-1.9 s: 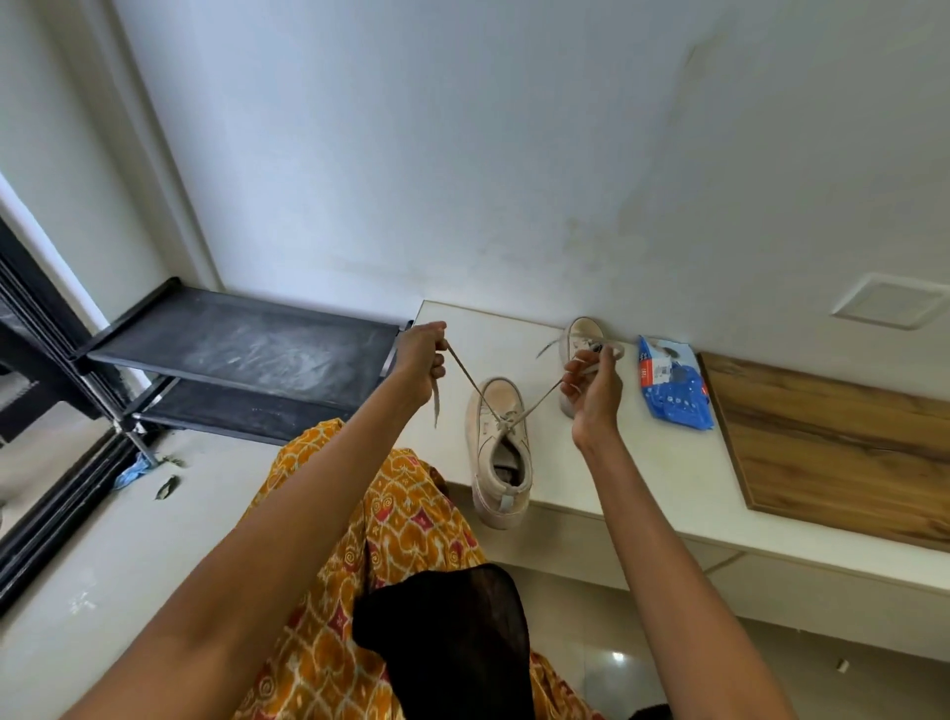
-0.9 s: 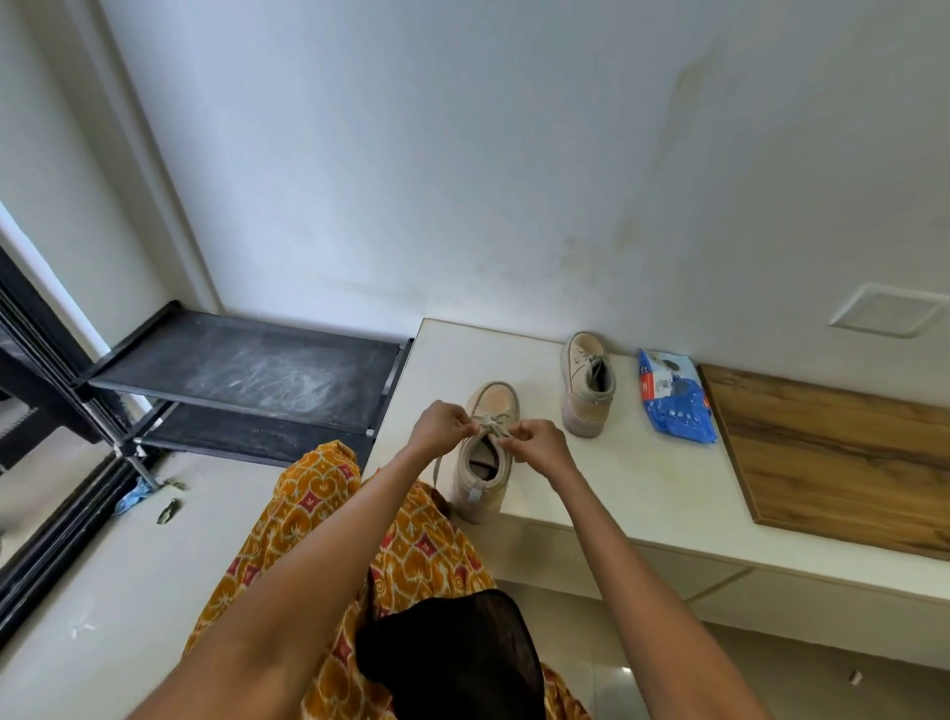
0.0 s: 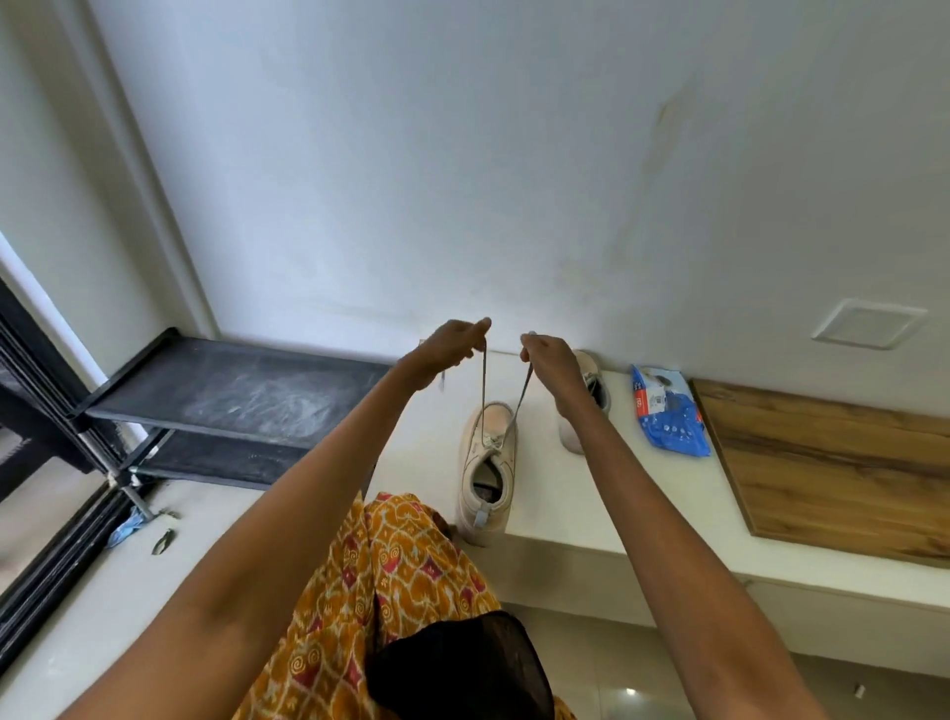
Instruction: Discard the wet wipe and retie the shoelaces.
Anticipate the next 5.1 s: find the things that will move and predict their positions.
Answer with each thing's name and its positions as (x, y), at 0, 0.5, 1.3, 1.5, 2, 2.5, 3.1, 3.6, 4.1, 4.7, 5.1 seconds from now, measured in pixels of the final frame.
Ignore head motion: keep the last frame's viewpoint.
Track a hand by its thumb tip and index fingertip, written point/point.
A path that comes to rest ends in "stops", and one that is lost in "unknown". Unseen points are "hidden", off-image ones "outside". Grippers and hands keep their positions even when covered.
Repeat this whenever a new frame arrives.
left hand: (488, 320)/(488, 350) (500, 263)/(499, 296) (487, 330)/(503, 314) (502, 332)/(514, 337) (505, 352)/(529, 340) (451, 323)/(461, 321) (431, 432)/(444, 423) (474, 448)/(483, 442) (443, 443)/(467, 442) (499, 452)/(490, 445) (495, 455)/(497, 458)
right hand: (529, 336)/(524, 362) (524, 266)/(505, 294) (514, 318)/(513, 315) (506, 321)/(506, 321) (522, 331)/(513, 325) (553, 328)/(551, 330) (600, 444)/(602, 438) (508, 452)/(497, 431) (532, 465)/(532, 469) (508, 445)/(513, 451) (508, 448)/(517, 448)

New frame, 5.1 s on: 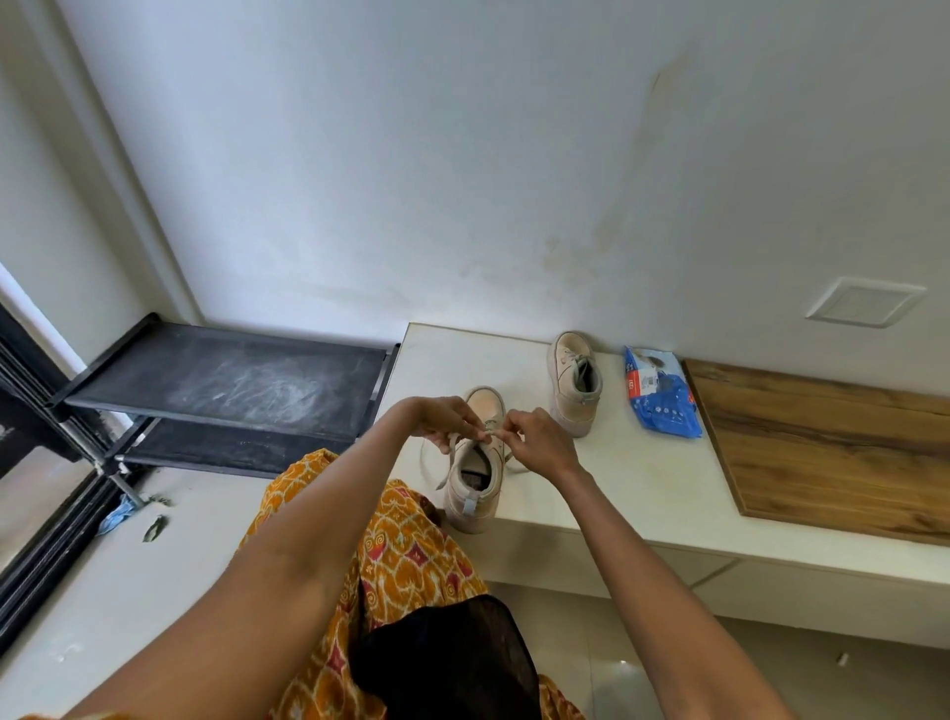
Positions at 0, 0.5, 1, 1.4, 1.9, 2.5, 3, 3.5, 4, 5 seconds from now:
left hand: (483, 439)/(485, 442) (479, 436)/(483, 433) (471, 426)/(478, 436) (479, 438)/(482, 435) (481, 426)/(478, 429) (479, 433)/(476, 433) (477, 428)/(477, 421) (481, 434)/(482, 429) (484, 427)/(479, 431) (481, 433)/(476, 435)
right hand: (496, 432)/(506, 432) (493, 438)/(495, 439) (491, 429)/(492, 437) (535, 415)/(527, 429) (501, 418)/(497, 428) (485, 435)/(487, 433) (487, 427)/(472, 425) (506, 411)/(505, 415) (492, 437)/(488, 444) (483, 434)/(491, 408)

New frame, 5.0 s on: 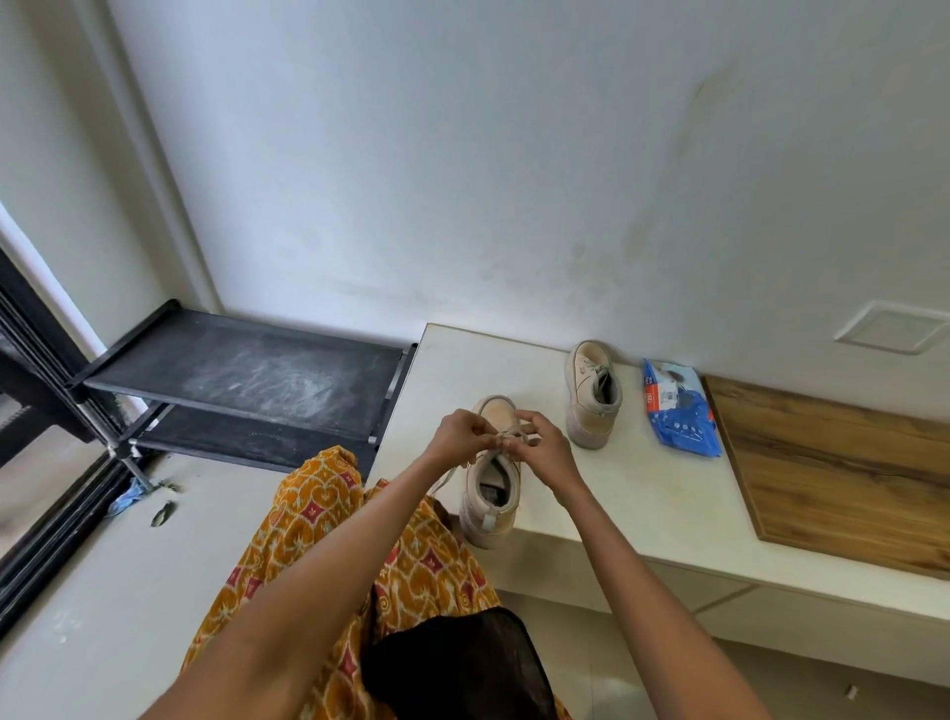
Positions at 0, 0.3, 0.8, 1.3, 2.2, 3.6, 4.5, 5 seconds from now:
left hand: (499, 440)/(493, 441) (499, 440)/(496, 442) (496, 440)/(493, 438) (428, 328)/(441, 348) (500, 437)/(497, 436) (501, 419)/(485, 422) (490, 440)/(486, 427) (497, 441)/(492, 440)
right hand: (501, 441)/(510, 415) (515, 442)/(515, 434) (492, 450)/(482, 426) (498, 445)/(497, 438) (506, 450)/(503, 446) (499, 445)/(508, 445) (499, 453)/(498, 429) (505, 454)/(509, 466)

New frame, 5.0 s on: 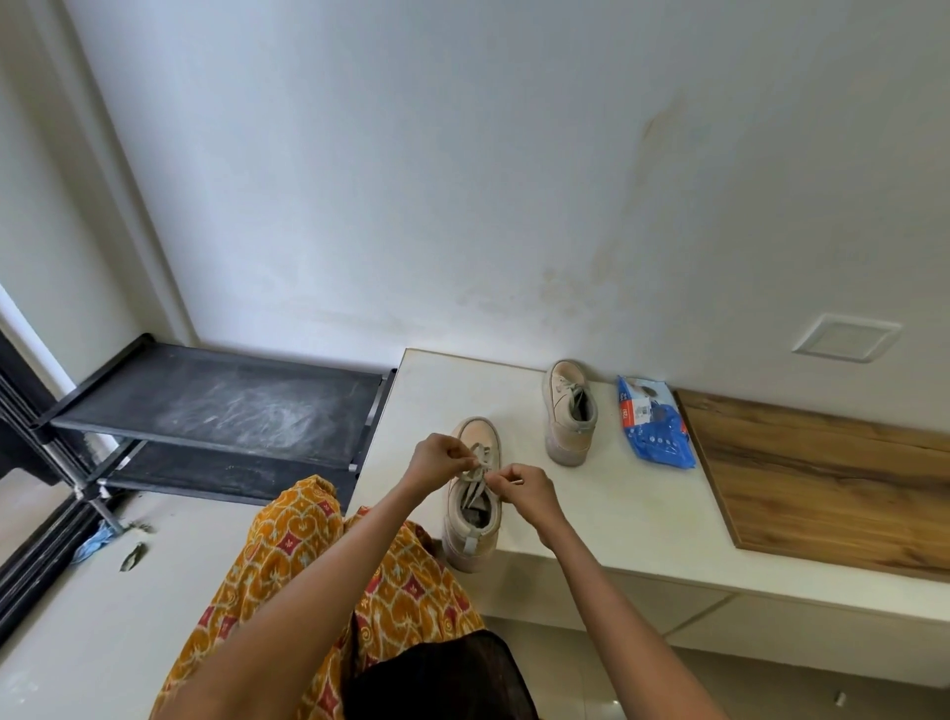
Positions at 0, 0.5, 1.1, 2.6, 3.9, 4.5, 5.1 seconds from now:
beige lace-up sneaker: (473, 496) (472, 494) (472, 495) (471, 497) (431, 391) stops
beige lace-up sneaker: (568, 413) (568, 413) (568, 413) (568, 413) (568, 413) (559, 412) (506, 472)
left hand: (477, 462)/(472, 461) (470, 462)/(466, 469) (468, 460)/(464, 473) (473, 458)/(466, 477) (436, 356)/(433, 349) (538, 391)/(536, 385) (507, 452)/(502, 455)
right hand: (485, 475)/(489, 486) (498, 472)/(498, 484) (491, 463)/(496, 483) (483, 468)/(490, 486) (481, 379)/(472, 370) (578, 404)/(569, 388) (520, 446)/(521, 447)

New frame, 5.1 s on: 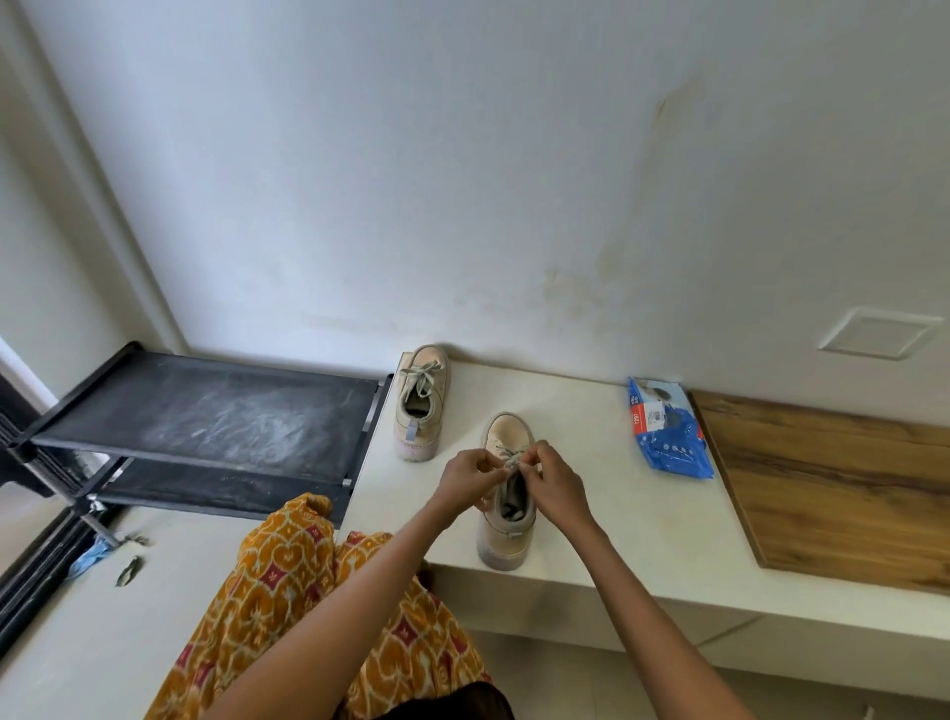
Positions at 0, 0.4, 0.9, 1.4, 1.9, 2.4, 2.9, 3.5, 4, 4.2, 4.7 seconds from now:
beige lace-up sneaker: (508, 491) (494, 515) stops
left hand: (509, 470)/(503, 473) (478, 490)/(482, 496) (478, 491)/(490, 493) (497, 488)/(497, 484) (483, 482)/(488, 493) (490, 484)/(492, 486) (488, 500)/(492, 486) (465, 450)/(464, 460) (515, 479)/(512, 474) (482, 483)/(485, 470) (457, 452)/(467, 459)
right hand: (523, 463)/(524, 464) (512, 485)/(512, 485) (505, 492)/(508, 498) (512, 509)/(513, 494) (505, 505)/(509, 485) (498, 484)/(499, 486) (521, 478)/(522, 498) (577, 420)/(582, 427) (574, 396)/(572, 376) (566, 449)/(548, 439) (498, 488)/(494, 476)

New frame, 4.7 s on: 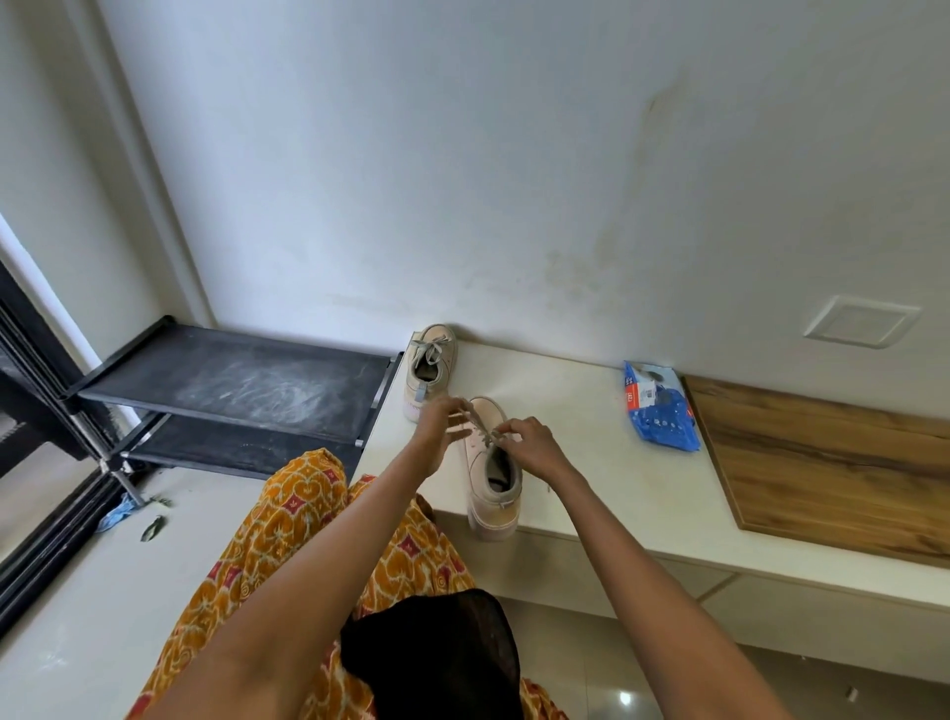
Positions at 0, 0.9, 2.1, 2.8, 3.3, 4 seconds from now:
left hand: (461, 405)/(470, 410) (422, 431)/(421, 444) (463, 446)/(462, 448) (489, 453)/(486, 442) (476, 451)/(480, 442) (477, 402)/(483, 422)
right hand: (497, 440)/(494, 432) (538, 446)/(537, 448) (512, 455)/(516, 460) (494, 451)/(506, 458) (497, 432)/(488, 440) (471, 441)/(471, 441)

